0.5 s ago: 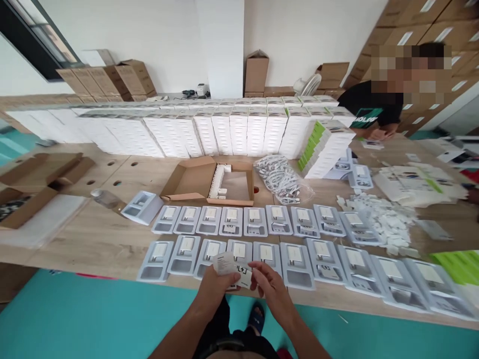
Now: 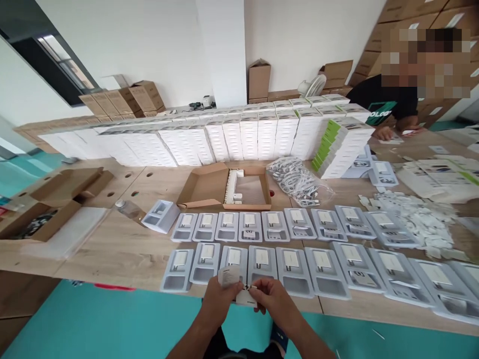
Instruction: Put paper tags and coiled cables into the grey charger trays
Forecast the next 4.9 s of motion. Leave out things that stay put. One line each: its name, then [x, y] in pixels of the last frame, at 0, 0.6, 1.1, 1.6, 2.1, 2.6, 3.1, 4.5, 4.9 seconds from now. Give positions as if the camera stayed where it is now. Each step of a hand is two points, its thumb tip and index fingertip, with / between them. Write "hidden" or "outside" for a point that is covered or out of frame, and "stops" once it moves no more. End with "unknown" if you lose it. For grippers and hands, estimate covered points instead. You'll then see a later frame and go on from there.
stack of white paper tags: [228, 276] [162, 257] [176, 248] [180, 240] [178, 237] [169, 246] [152, 246] [162, 242] [149, 249]
folded white paper tag: [246, 295] [223, 236] stops
folded white paper tag: hidden hidden hidden [197, 243] [195, 247] [197, 240] [203, 234] stops
folded white paper tag: hidden hidden hidden hidden hidden hidden hidden [173, 249] [174, 239]
left hand: [243, 281]/[240, 286] [166, 250]/[174, 253] [178, 241]/[184, 241] [185, 241]/[192, 239] [184, 241]/[191, 239] [176, 241]/[179, 246] [155, 240]/[161, 243] [167, 242]/[174, 243] [154, 243]/[159, 248]
right hand: [249, 289]/[249, 295] [225, 236]/[226, 235] [189, 240]/[194, 240] [192, 238]/[194, 235] [195, 240]/[194, 239] [195, 236]/[197, 240] [202, 232]/[201, 232] [172, 244]/[178, 247] [176, 237]/[178, 239]

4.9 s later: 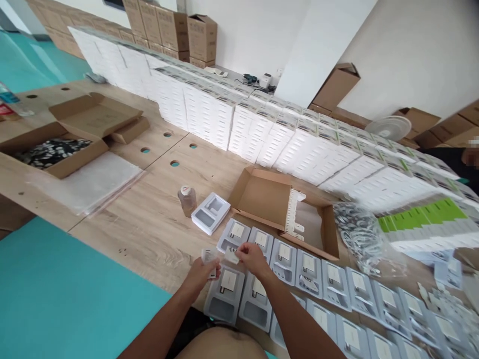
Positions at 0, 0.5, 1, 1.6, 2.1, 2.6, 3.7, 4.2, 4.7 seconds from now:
stack of white paper tags: [210, 262] [193, 258] [219, 255] [257, 308] outside [271, 343] [243, 330] [182, 296] [193, 301]
folded white paper tag: hidden hidden hidden hidden outside outside outside [219, 302] [224, 304]
left hand: [222, 260]/[221, 264] [201, 252]/[204, 255] [227, 253]/[230, 253] [261, 302]/[261, 297] outside/[278, 354] outside/[285, 350] [256, 358]/[252, 343] [190, 291]/[196, 291] unknown
right hand: [237, 254]/[237, 257] [236, 246]/[235, 245] [229, 254]/[231, 257] [272, 306]/[265, 306] outside outside/[285, 351] outside [228, 303]/[227, 304] [228, 299]/[227, 308]

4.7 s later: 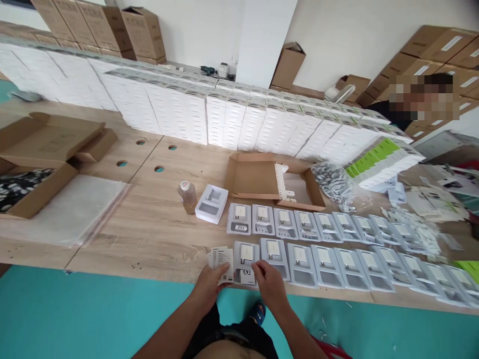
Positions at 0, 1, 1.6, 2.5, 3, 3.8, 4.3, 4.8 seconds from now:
stack of white paper tags: [224, 276] [249, 273] [242, 277] [255, 271] [264, 275] [262, 276] [258, 275] [278, 278]
folded white paper tag: hidden [263, 293] [277, 269] stops
folded white paper tag: hidden hidden hidden [267, 276] [280, 296] [291, 274] [301, 273] [306, 271]
right hand: [252, 264]/[253, 272] [275, 288]/[267, 281] [283, 267]/[281, 273] [273, 276]/[274, 282] [290, 299]/[278, 287] [296, 279]/[293, 281] [306, 273]/[309, 274] [293, 284]/[290, 280]

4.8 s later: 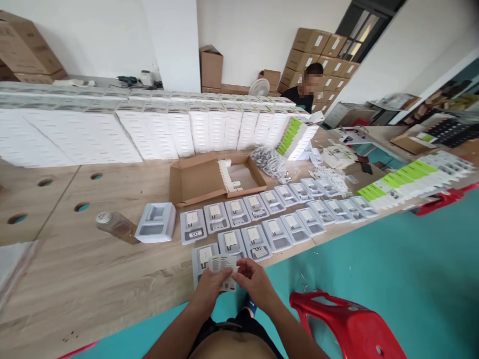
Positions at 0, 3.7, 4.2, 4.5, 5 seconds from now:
stack of white paper tags: [225, 271] hidden hidden hidden [277, 260]
folded white paper tag: hidden [262, 261] [279, 242] [280, 243] [289, 241]
right hand: [237, 270]/[238, 267] [265, 260]/[266, 267] [287, 242]/[286, 243] [286, 242]/[285, 241] [293, 250]/[292, 251]

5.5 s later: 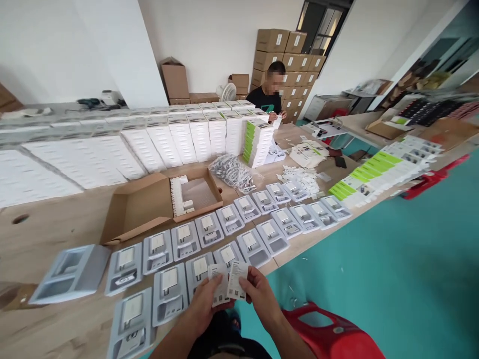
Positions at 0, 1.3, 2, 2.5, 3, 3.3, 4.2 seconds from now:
stack of white paper tags: [219, 282] [261, 251] [218, 276] [236, 270] [258, 242] [269, 241] [266, 248]
folded white paper tag: [237, 279] [278, 261] [257, 258] hidden hidden hidden hidden
folded white paper tag: hidden hidden hidden hidden [275, 252] [286, 248] [276, 245]
left hand: [223, 273]/[228, 278] [276, 252]/[273, 259] [221, 270]/[228, 270] [239, 262]/[240, 261] [269, 244]/[268, 244] [285, 245]/[279, 243] [276, 242]/[274, 247]
right hand: [241, 278]/[238, 271] [278, 255]/[279, 259] [261, 257]/[260, 253] [244, 265]/[248, 263] [279, 245]/[275, 249] [285, 239]/[285, 244] [280, 241]/[278, 240]

